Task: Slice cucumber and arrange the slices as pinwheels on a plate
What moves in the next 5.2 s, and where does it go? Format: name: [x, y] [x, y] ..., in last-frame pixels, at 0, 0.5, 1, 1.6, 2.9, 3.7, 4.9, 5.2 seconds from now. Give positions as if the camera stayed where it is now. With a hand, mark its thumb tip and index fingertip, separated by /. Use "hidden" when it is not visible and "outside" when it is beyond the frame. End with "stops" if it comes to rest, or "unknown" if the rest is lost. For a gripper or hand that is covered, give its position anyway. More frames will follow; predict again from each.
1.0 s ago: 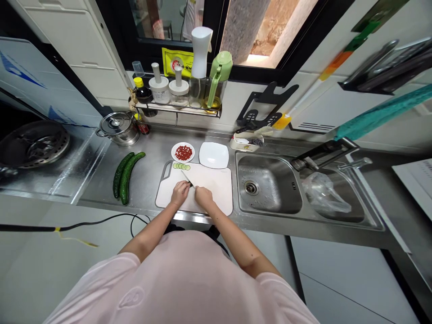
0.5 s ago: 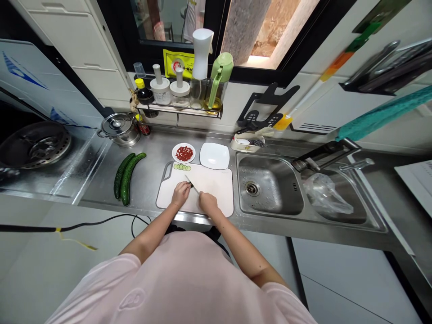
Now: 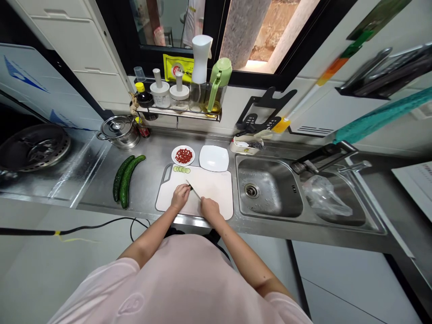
kitchen knife: [195, 192] [190, 186] [194, 190] [194, 191] [196, 193] [202, 194] [211, 195] [211, 196]
thin cucumber slice: hidden hidden hidden hidden hidden hidden [197, 188] [191, 176]
left hand: [188, 190]/[192, 188] [188, 190]/[192, 188] [189, 190]/[192, 188] [189, 190]/[192, 188] [189, 190]/[191, 189] [188, 189]/[191, 188] [201, 187]/[201, 185] [189, 177]/[189, 176]
right hand: [205, 203]/[203, 203] [200, 196]/[197, 196] [203, 201]/[202, 201] [204, 201]/[202, 202] [205, 204]/[203, 204] [209, 206]/[210, 206] [217, 203]/[217, 193] [221, 206]/[221, 195]

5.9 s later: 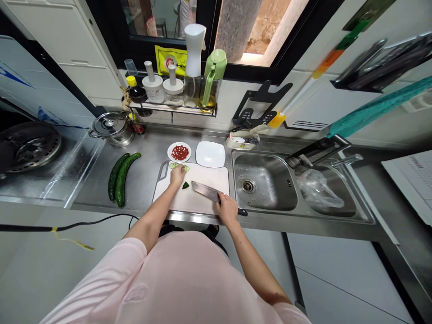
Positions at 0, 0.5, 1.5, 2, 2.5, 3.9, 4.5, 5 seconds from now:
kitchen knife: [209, 192] [210, 192] [203, 187] [197, 187] [193, 187] [194, 190] [193, 189] [188, 183]
left hand: [185, 171]/[185, 167] [185, 170]/[186, 167] [184, 185]/[184, 182] [185, 187]/[187, 184] stops
right hand: [219, 203]/[219, 193] [219, 202]/[219, 193] [212, 195]/[211, 192] [201, 195]/[202, 197] [199, 196]/[201, 197] [202, 201]/[202, 202] [201, 199]/[200, 199] [196, 193]/[195, 193]

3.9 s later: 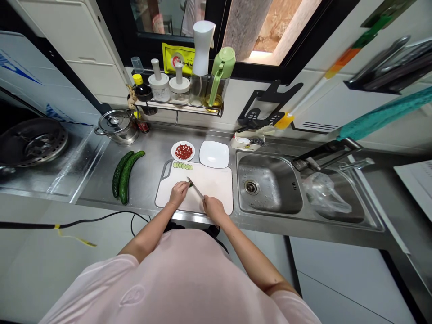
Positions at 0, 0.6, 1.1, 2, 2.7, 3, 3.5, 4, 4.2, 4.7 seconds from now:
kitchen knife: [197, 190] [196, 189] [191, 183] [194, 187] [192, 184] [194, 188] [192, 184] [190, 182] [190, 183] [193, 185]
right hand: [205, 201]/[205, 202] [204, 199]/[203, 199] [199, 193]/[198, 193] [202, 197]/[201, 198] [200, 194]/[199, 194] [202, 198]/[201, 198] [200, 195]/[200, 195] [199, 192]/[197, 192] [199, 192]/[197, 192] [202, 196]/[201, 197]

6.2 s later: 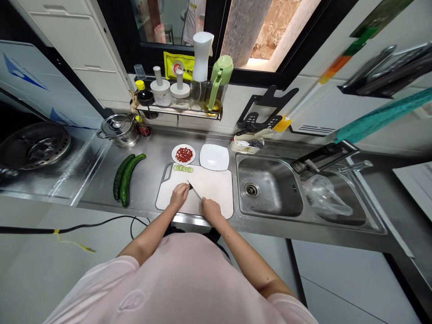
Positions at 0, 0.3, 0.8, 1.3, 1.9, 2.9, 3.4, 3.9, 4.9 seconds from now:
kitchen knife: [196, 192] [196, 193] [193, 189] [192, 187] [194, 189] [194, 189] [196, 193] [199, 195] [206, 190]
left hand: [188, 189]/[191, 188] [188, 189]/[191, 187] [188, 189]/[191, 187] [188, 189]/[191, 187] [188, 189]/[191, 187] [188, 189]/[191, 187] [188, 189]/[191, 187] [188, 189]/[191, 187] [184, 181]/[185, 178]
right hand: [205, 204]/[204, 203] [206, 205]/[204, 205] [203, 199]/[201, 199] [202, 198]/[199, 197] [204, 200]/[201, 200] [204, 201]/[202, 201] [207, 206]/[205, 205] [208, 207]/[207, 207] [216, 201]/[216, 192]

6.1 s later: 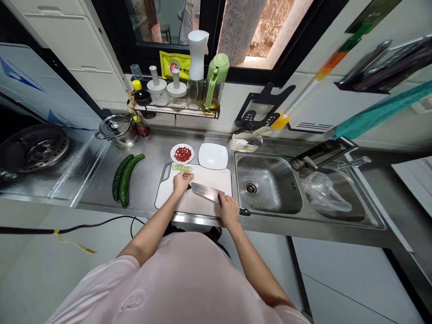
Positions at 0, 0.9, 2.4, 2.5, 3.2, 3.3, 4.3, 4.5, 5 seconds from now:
kitchen knife: [209, 193] [212, 194] [203, 188] [204, 188] [196, 190] [196, 190] [198, 195] [198, 195] [196, 191]
left hand: [192, 176]/[191, 175] [190, 170]/[191, 167] [185, 186]/[186, 184] [186, 187]/[187, 185] [187, 188]/[190, 186] stops
right hand: [220, 203]/[220, 193] [224, 205]/[223, 196] [214, 199]/[213, 193] [212, 196]/[211, 193] [202, 201]/[204, 201] [202, 201]/[204, 201] [207, 207]/[206, 208] [207, 206]/[206, 206] [204, 203]/[204, 203]

